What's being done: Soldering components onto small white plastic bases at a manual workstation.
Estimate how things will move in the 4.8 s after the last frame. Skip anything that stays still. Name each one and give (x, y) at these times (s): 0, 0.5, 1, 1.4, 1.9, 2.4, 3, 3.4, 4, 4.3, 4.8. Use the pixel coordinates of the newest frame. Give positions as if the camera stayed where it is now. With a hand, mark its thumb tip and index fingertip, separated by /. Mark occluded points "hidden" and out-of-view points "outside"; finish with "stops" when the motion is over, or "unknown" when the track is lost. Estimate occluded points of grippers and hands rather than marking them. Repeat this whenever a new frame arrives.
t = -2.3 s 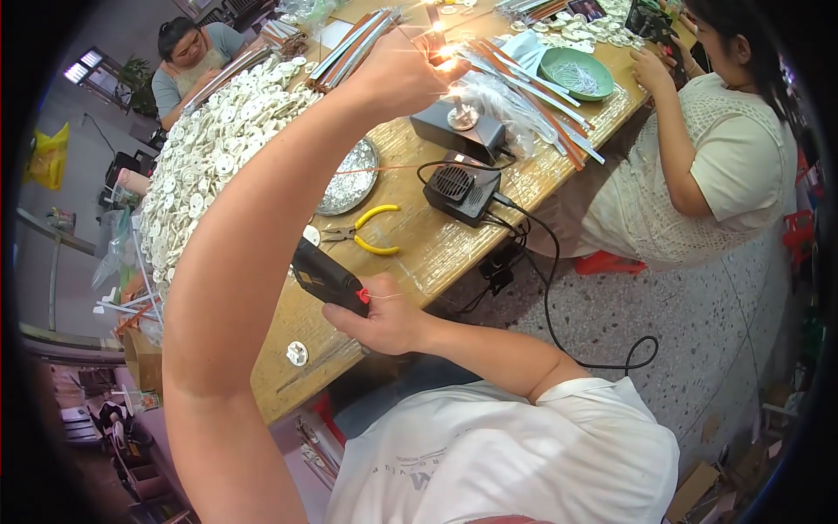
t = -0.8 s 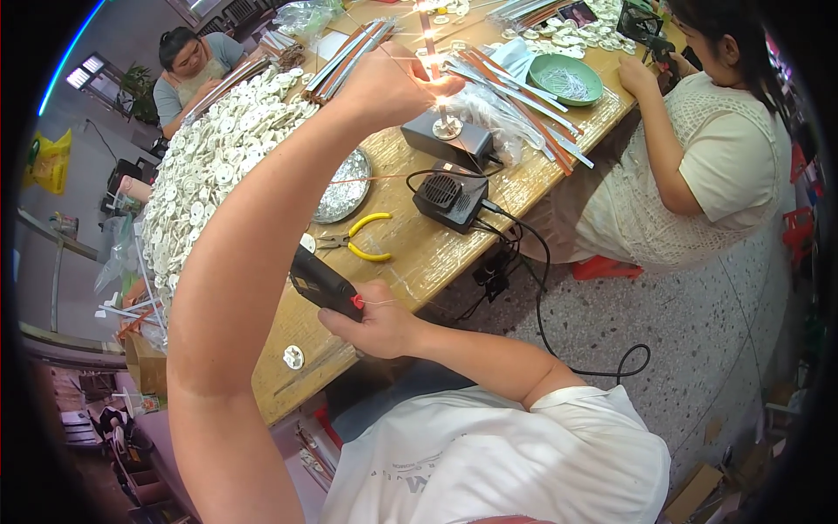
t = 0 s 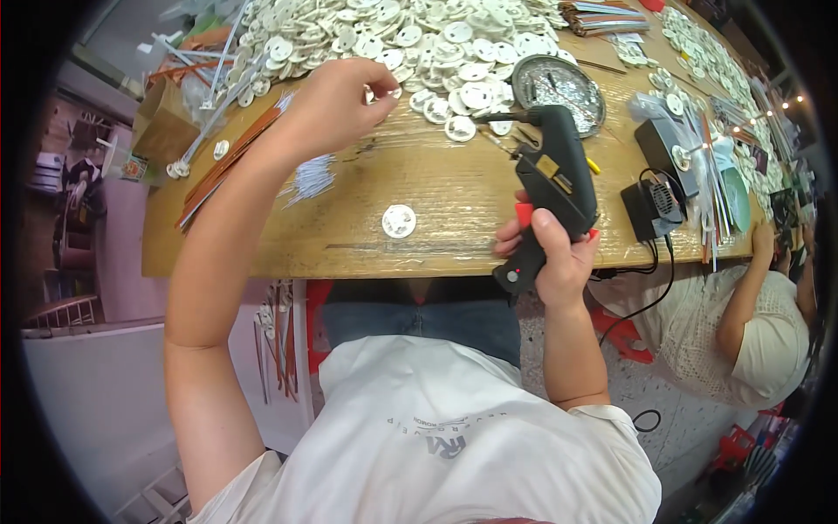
black soldering gun with red trigger: (557, 186) (570, 183) (573, 176) (574, 174) (565, 212) (526, 251) (516, 248) (516, 249) (543, 235) (538, 233) (533, 214)
left hand: (395, 98)/(391, 85) (420, 105)/(422, 90) (321, 200)/(317, 196) (331, 187)/(324, 187) (380, 224)/(379, 215) (381, 226)/(382, 214) (384, 226)/(385, 214) (385, 226)/(386, 214) (386, 225)/(386, 215) (386, 226)/(387, 213) (386, 235)/(384, 225)
right hand: (538, 210)/(521, 193) (556, 209)/(534, 190) (561, 210)/(540, 191) (561, 206)/(541, 190) (554, 254)/(546, 209) (497, 308)/(525, 239) (494, 297)/(503, 282) (497, 300)/(504, 280) (516, 297)/(528, 245) (514, 292)/(524, 246) (508, 271)/(509, 240)

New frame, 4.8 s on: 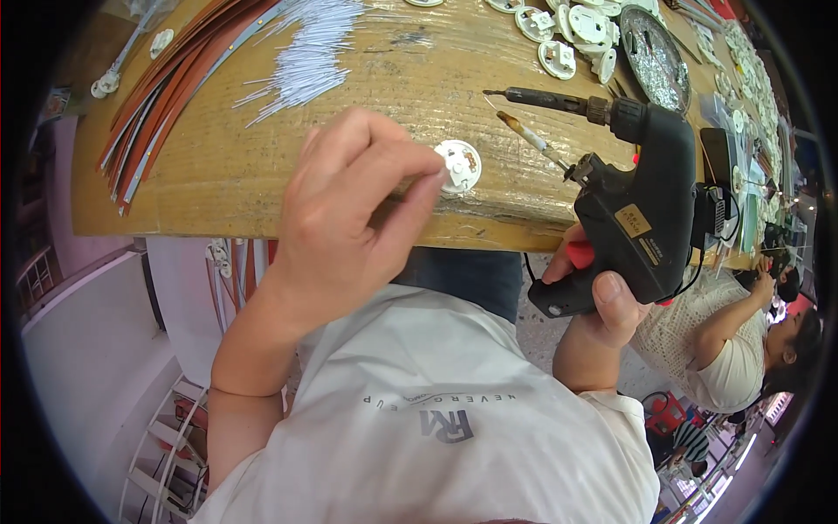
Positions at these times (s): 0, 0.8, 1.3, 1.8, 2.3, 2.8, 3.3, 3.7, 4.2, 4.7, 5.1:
black soldering gun with red trigger: (639, 210) (625, 182) (616, 163) (600, 164) (597, 151) (594, 159) (611, 172) (605, 242) (593, 237) (594, 238) (642, 240)
left hand: (426, 180)/(430, 167) (450, 167)/(454, 155) (447, 169)/(451, 152) (447, 167)/(448, 154) (446, 166)/(439, 158) stops
right hand: (609, 280)/(585, 216) (577, 262)/(516, 187) (578, 233)/(512, 169) (560, 243)/(506, 184) (550, 210)/(529, 156) (561, 229)/(514, 176) (586, 245)/(533, 187) (600, 292)/(562, 253) (589, 287)/(550, 272) (589, 288)/(550, 269) (632, 293)/(575, 256)

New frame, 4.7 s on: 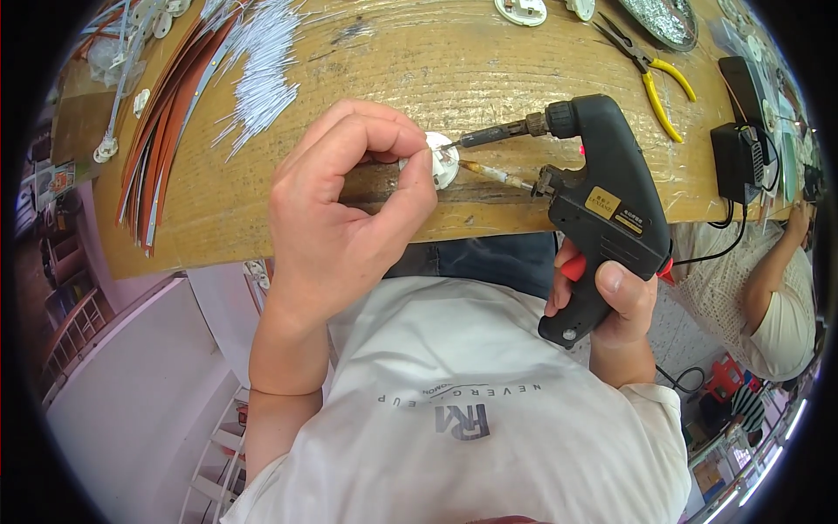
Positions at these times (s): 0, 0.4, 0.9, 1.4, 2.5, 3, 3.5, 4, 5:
black soldering gun with red trigger: (611, 204) (666, 201) (685, 128) (628, 204) (615, 202) (614, 204) (661, 200) (647, 126) (589, 90)
left hand: (420, 160)/(412, 153) (416, 157)/(416, 150) (418, 156)/(416, 152) (419, 161)/(415, 156) (419, 159)/(420, 155) (420, 160)/(419, 153) (422, 158)/(422, 152) (422, 162)/(418, 156) (408, 141)/(398, 120)
right hand: (608, 266)/(569, 244) (657, 270)/(593, 228) (685, 201)/(598, 151) (625, 270)/(592, 210) (609, 269)/(579, 231) (611, 269)/(580, 234) (642, 274)/(595, 214) (634, 208)/(580, 139) (561, 183)/(495, 127)

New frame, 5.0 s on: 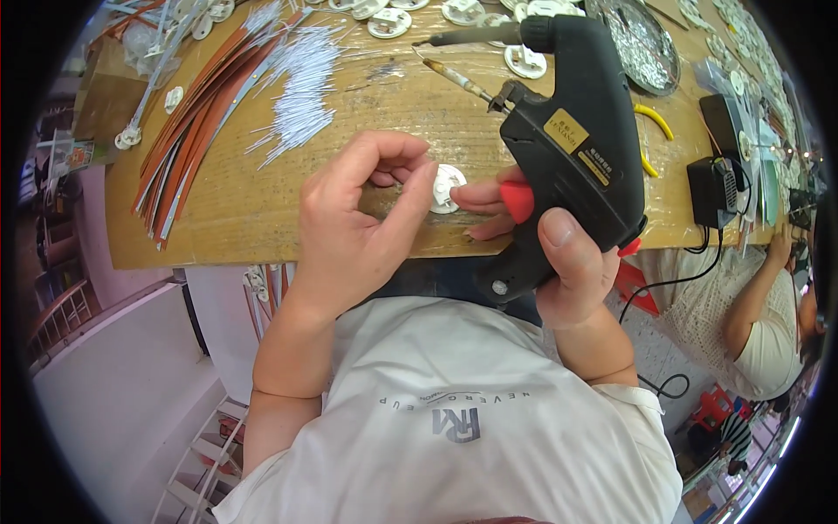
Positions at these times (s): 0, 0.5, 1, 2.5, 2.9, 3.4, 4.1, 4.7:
black soldering gun with red trigger: (576, 138) (647, 155) (645, 151) (589, 185) (576, 198) (580, 204) (626, 245) (600, 264)
long white and orange LED strip: hidden hidden hidden (439, 280) (413, 293) (403, 292) (405, 249) (411, 243)
left hand: (426, 172)/(419, 153) (421, 171)/(417, 151) (349, 16)/(350, 6) (441, 292)/(452, 269) (462, 282)/(464, 265) (449, 280)/(453, 264) (429, 223)/(432, 217) (430, 221)/(430, 217)
right hand: (551, 210)/(499, 165) (625, 210)/(558, 159) (625, 196)/(572, 150) (490, 261)/(504, 188) (483, 272)/(497, 195) (484, 271)/(497, 208) (585, 302)/(606, 202) (578, 316)/(581, 285)

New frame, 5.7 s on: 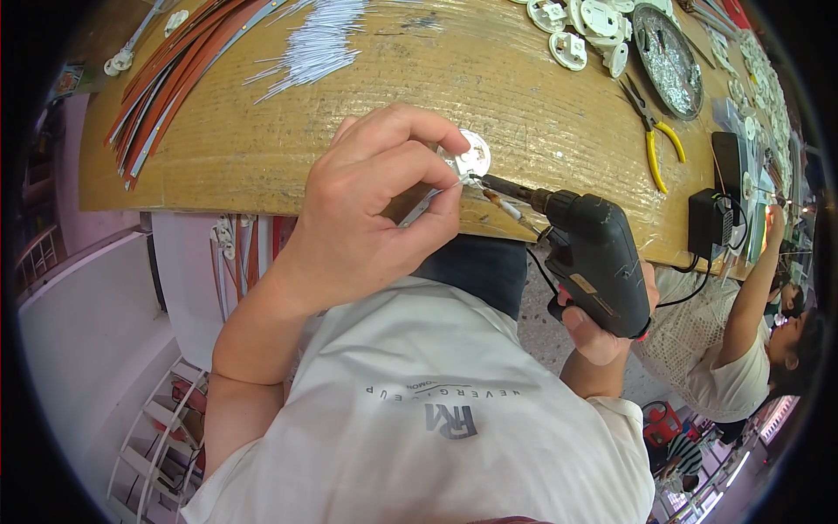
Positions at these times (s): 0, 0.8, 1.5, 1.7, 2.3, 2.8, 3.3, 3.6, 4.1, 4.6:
black soldering gun with red trigger: (597, 265) (639, 226) (591, 182) (592, 181) (602, 197) (609, 152) (571, 146) (644, 169) (640, 185) (635, 227)
long white and orange LED strip: (416, 211) (418, 209) (400, 227) (396, 232) (395, 234) (408, 214) (421, 194) (398, 236) (388, 268) (390, 270)
left hand: (439, 189)/(443, 184) (441, 190)/(445, 185) (442, 199)/(448, 191) (438, 199)/(450, 192) (431, 204)/(438, 196) (437, 178)/(441, 170) (445, 179)/(444, 168) (439, 165)/(443, 165) stops
right hand: (570, 313)/(575, 275) (579, 294)/(571, 210) (524, 272)/(497, 182) (529, 268)/(499, 183) (526, 276)/(500, 190) (558, 229)/(528, 154) (540, 216)/(506, 166) (603, 231)/(570, 163) (605, 245)/(568, 180) (604, 286)/(564, 216)

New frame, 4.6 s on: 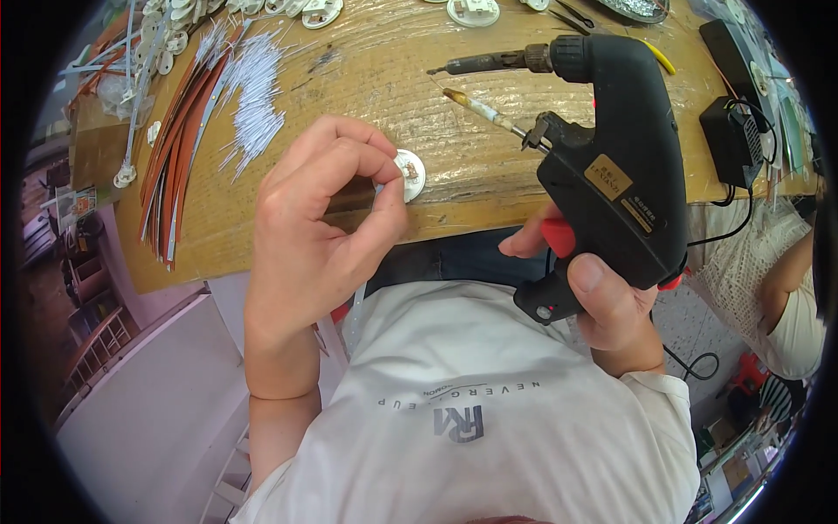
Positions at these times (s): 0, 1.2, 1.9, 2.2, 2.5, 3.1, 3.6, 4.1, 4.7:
black soldering gun with red trigger: (618, 177) (572, 222) (572, 220) (587, 216) (599, 211) (641, 199) (686, 97) (652, 82) (625, 78)
round white plastic base: (407, 176) (407, 175) (407, 175) (407, 175) (407, 176) (406, 168) (301, 268) (273, 279) hidden
long white and orange LED strip: (359, 293) (359, 293) (358, 295) (359, 295) (359, 295) (377, 220) (284, 306) hidden hidden
left hand: (384, 181)/(386, 184) (388, 183)/(386, 180) (389, 181)/(386, 183) (391, 182)/(387, 181) (393, 184)/(387, 180) (406, 204)/(376, 176) (286, 312)/(271, 312) (279, 289)/(268, 289) (303, 17)/(309, 10)
right hand: (578, 266)/(540, 187) (548, 294)/(536, 235) (548, 292)/(536, 226) (563, 289)/(546, 232) (575, 286)/(552, 229) (605, 282)/(573, 218) (662, 176)/(600, 121) (637, 155)/(588, 110) (604, 151)/(570, 96)

